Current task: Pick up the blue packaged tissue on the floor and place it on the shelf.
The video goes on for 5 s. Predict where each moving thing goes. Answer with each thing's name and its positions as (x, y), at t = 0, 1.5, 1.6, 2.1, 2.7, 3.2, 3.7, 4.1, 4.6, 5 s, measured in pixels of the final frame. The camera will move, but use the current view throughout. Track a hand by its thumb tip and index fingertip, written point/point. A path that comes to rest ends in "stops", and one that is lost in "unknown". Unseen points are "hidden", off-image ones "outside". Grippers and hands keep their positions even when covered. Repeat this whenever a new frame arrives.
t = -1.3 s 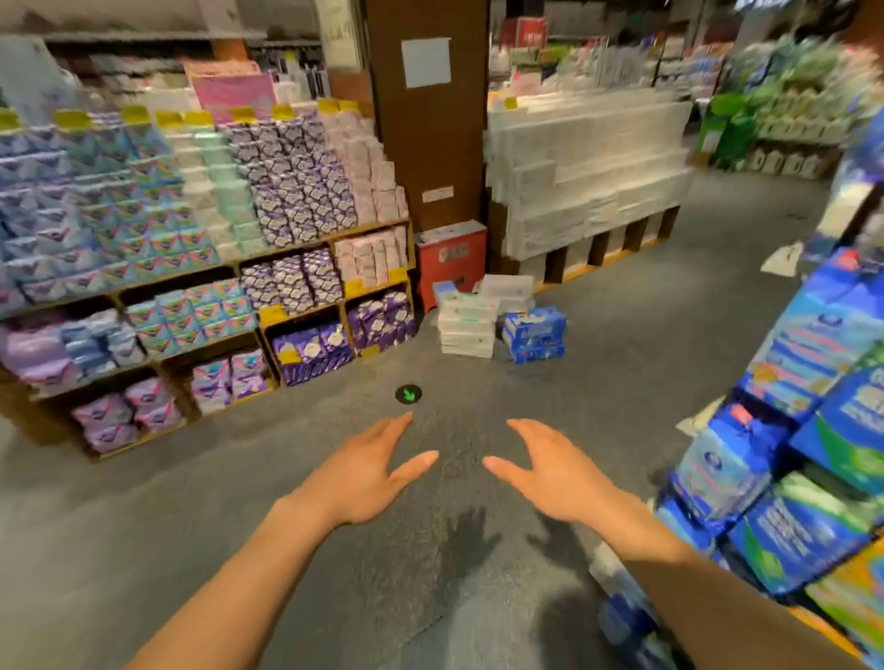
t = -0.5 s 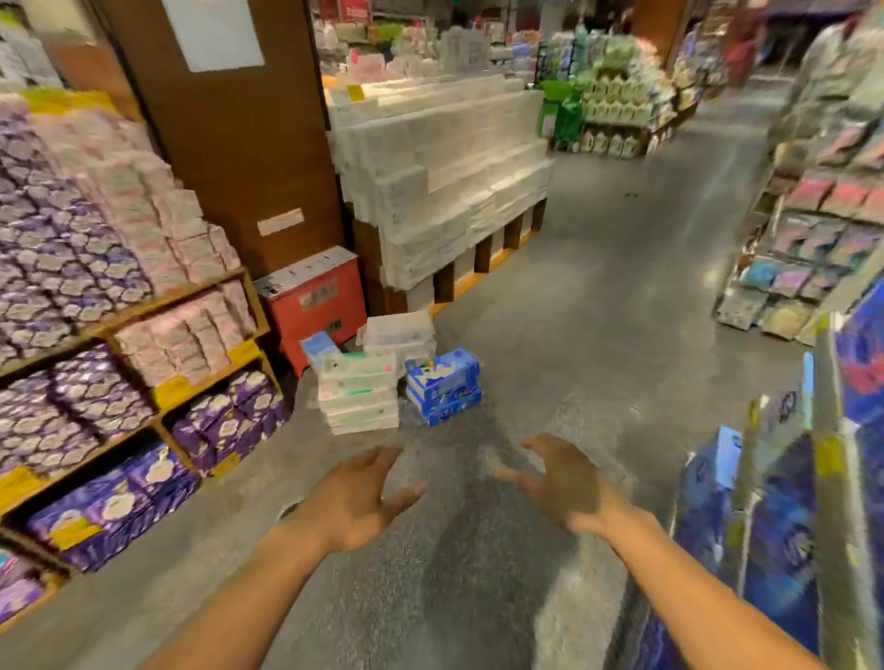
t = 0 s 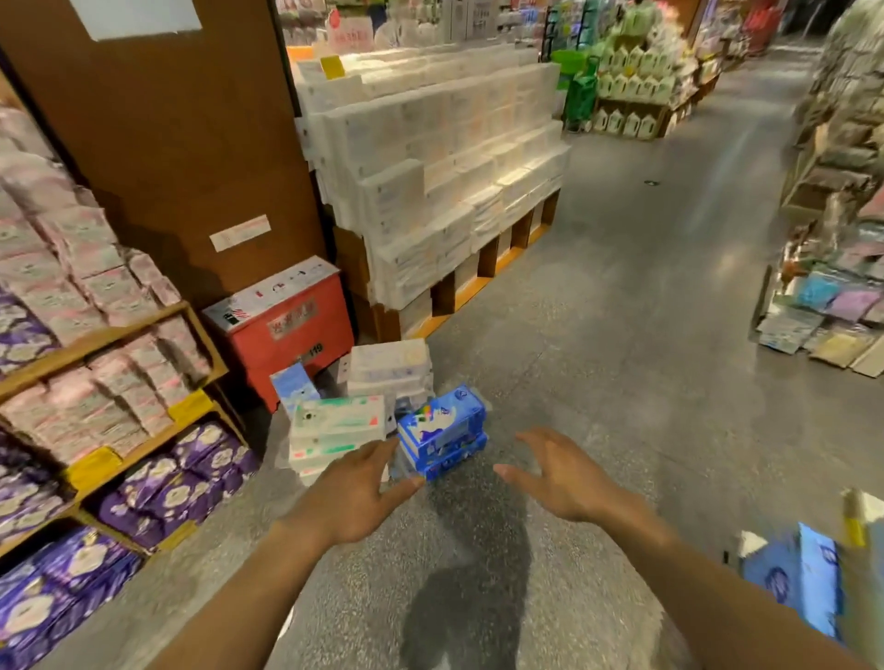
blue tissue pack with cat print: (442, 419) (436, 418) (436, 420) (437, 407) (422, 304) (385, 265) (261, 418) hidden hidden hidden
left hand: (423, 473)/(402, 426) (422, 418)/(402, 410) (417, 420)/(394, 416) (412, 403)/(401, 411) (381, 300)/(373, 304) (333, 271)/(323, 282) (191, 519)/(174, 542) unknown
right hand: (497, 466)/(512, 434) (444, 400)/(462, 394) (449, 403)/(467, 392) (454, 390)/(462, 392) (452, 285)/(464, 289) (414, 237)/(418, 234) (270, 349)/(259, 341) outside unknown

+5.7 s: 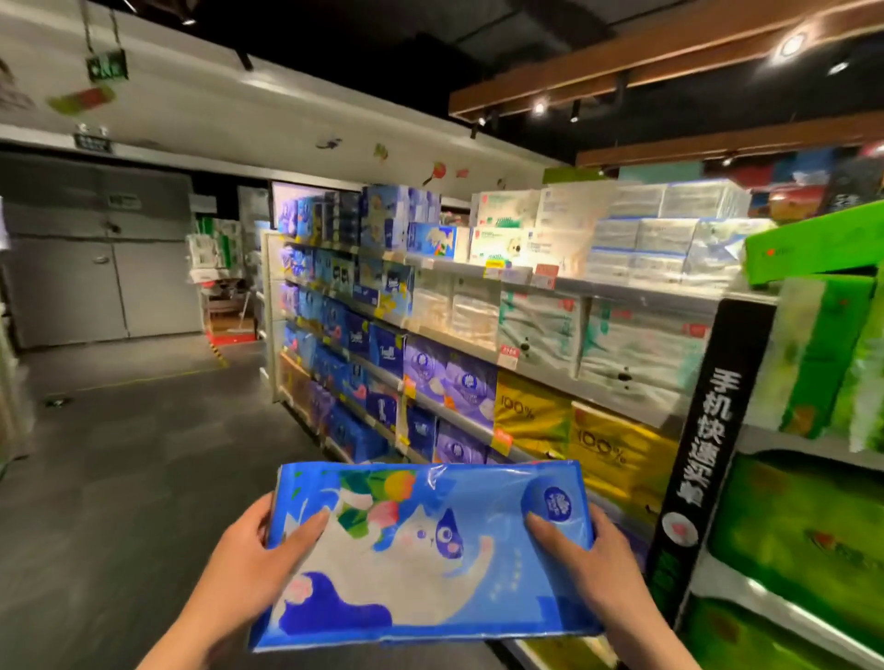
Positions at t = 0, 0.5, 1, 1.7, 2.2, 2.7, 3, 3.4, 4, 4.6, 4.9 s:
blue tissue pack with cat print: (428, 553) (407, 375) (422, 317) (464, 243) (503, 191) (505, 204) (509, 208) (503, 209) (505, 205) (505, 205) hidden
left hand: (326, 521)/(316, 506) (345, 306)/(330, 308) (344, 257)/(339, 252) (386, 225)/(384, 219) (409, 202)/(408, 197) (424, 203)/(421, 197) (435, 216)/(419, 195) (432, 226)/(424, 206) (420, 234)/(424, 212) (417, 270)/(447, 253) (415, 293)/(470, 279)
right hand: (516, 524)/(538, 510) (448, 316)/(460, 316) (409, 267)/(425, 263) (423, 219)/(445, 215) (437, 195)/(453, 190) (447, 200)/(459, 196) (453, 205)/(462, 202) (449, 209)/(471, 201) (426, 229)/(446, 215) (424, 270)/(449, 260) (431, 298)/(460, 288)

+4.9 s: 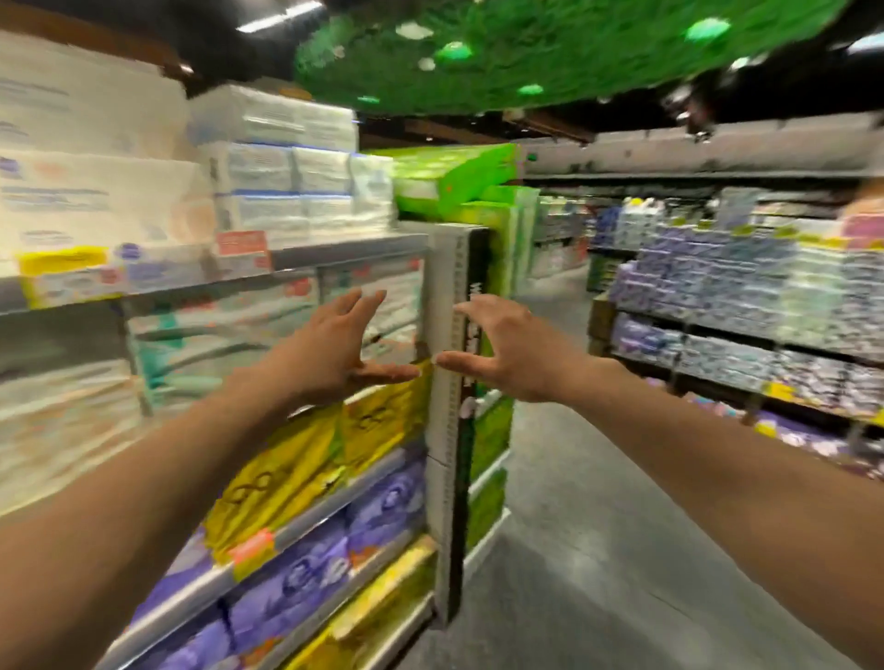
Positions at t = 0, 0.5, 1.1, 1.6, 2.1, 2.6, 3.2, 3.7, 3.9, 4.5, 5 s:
left hand: (422, 371)/(385, 289) (721, 389)/(705, 331) outside outside outside outside outside outside outside outside outside
right hand: (438, 357)/(457, 307) (749, 383)/(772, 354) outside outside outside outside outside outside outside outside outside

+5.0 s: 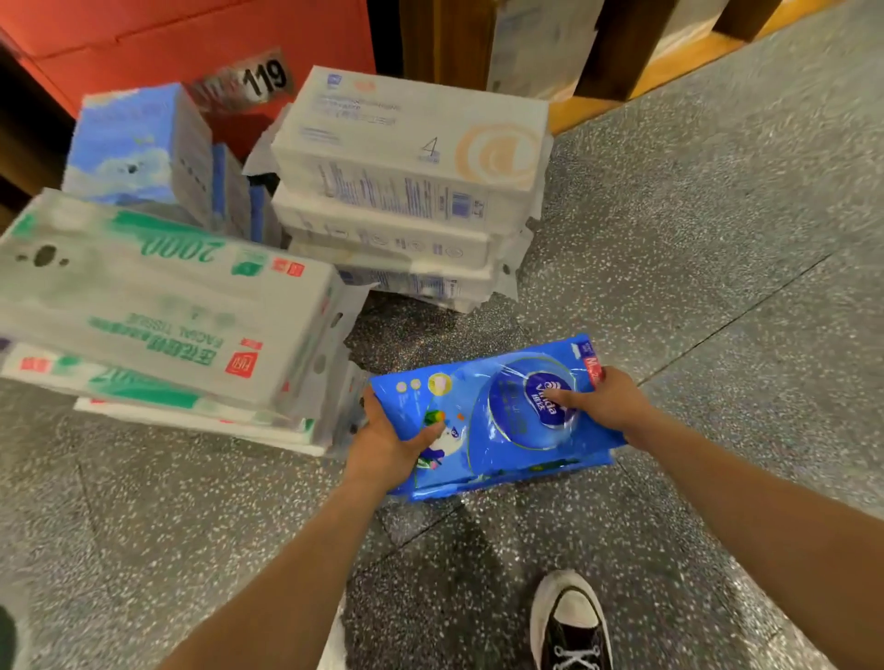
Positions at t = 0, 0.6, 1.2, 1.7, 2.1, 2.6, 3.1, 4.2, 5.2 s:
blue Vinda tissue pack: (490, 414) (674, 258) hidden hidden hidden hidden hidden hidden hidden
left hand: (441, 423)/(373, 384) (544, 190)/(179, 22) unknown
right hand: (545, 400)/(562, 396) outside unknown

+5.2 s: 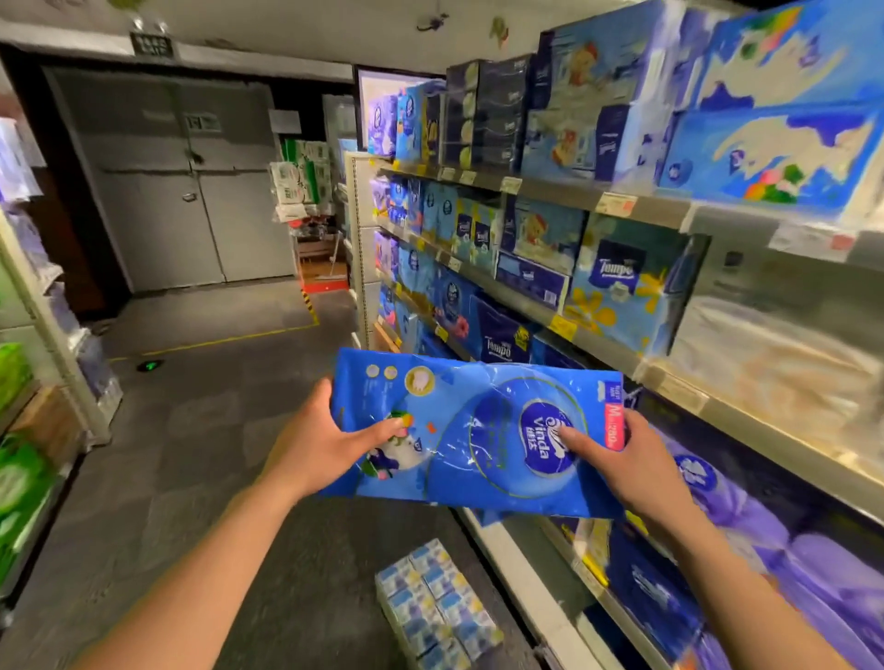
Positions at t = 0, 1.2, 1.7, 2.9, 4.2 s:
blue Vinda tissue pack: (477, 434) (586, 140) (695, 116) (700, 146) hidden
left hand: (409, 424)/(366, 394) (544, 138)/(548, 120) (648, 124)/(638, 104) (669, 154)/(673, 83) outside
right hand: (556, 431)/(583, 426) (650, 139)/(678, 129) (761, 106)/(833, 83) (762, 140)/(867, 109) outside

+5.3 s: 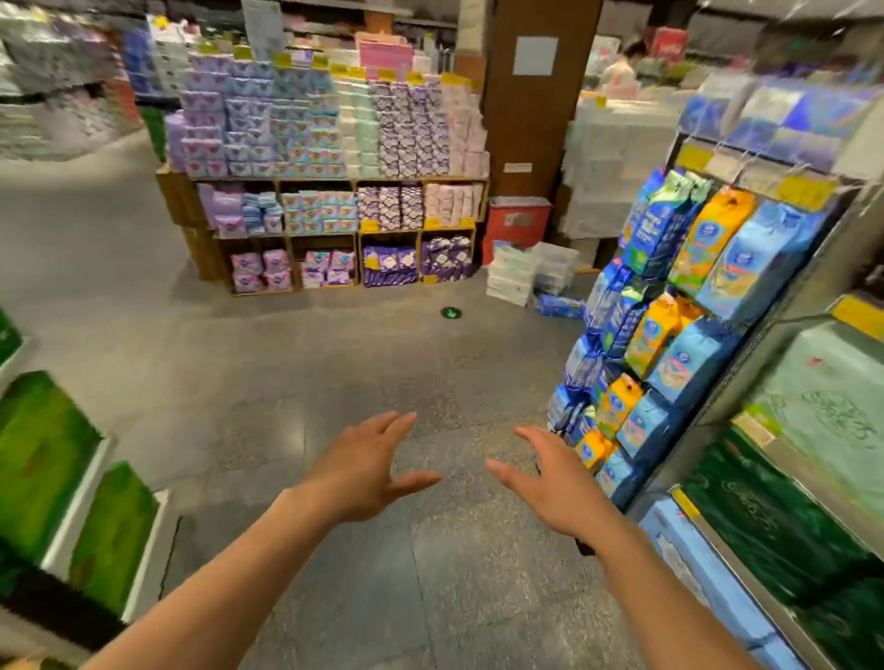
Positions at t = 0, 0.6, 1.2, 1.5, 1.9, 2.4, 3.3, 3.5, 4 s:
left hand: (440, 475)/(414, 406) (466, 255)/(452, 250) (496, 191)/(495, 193) (535, 182)/(534, 187) (570, 168)/(569, 174) (595, 170)/(590, 179) (582, 242)/(570, 249) (569, 270)/(557, 273) (554, 295)/(540, 303)
right hand: (487, 464)/(513, 427) (502, 254)/(521, 266) (508, 202)/(527, 214) (547, 187)/(563, 204) (579, 181)/(590, 185) (604, 178)/(614, 184) (591, 250)/(596, 254) (583, 273)/(589, 277) (574, 300)/(583, 308)

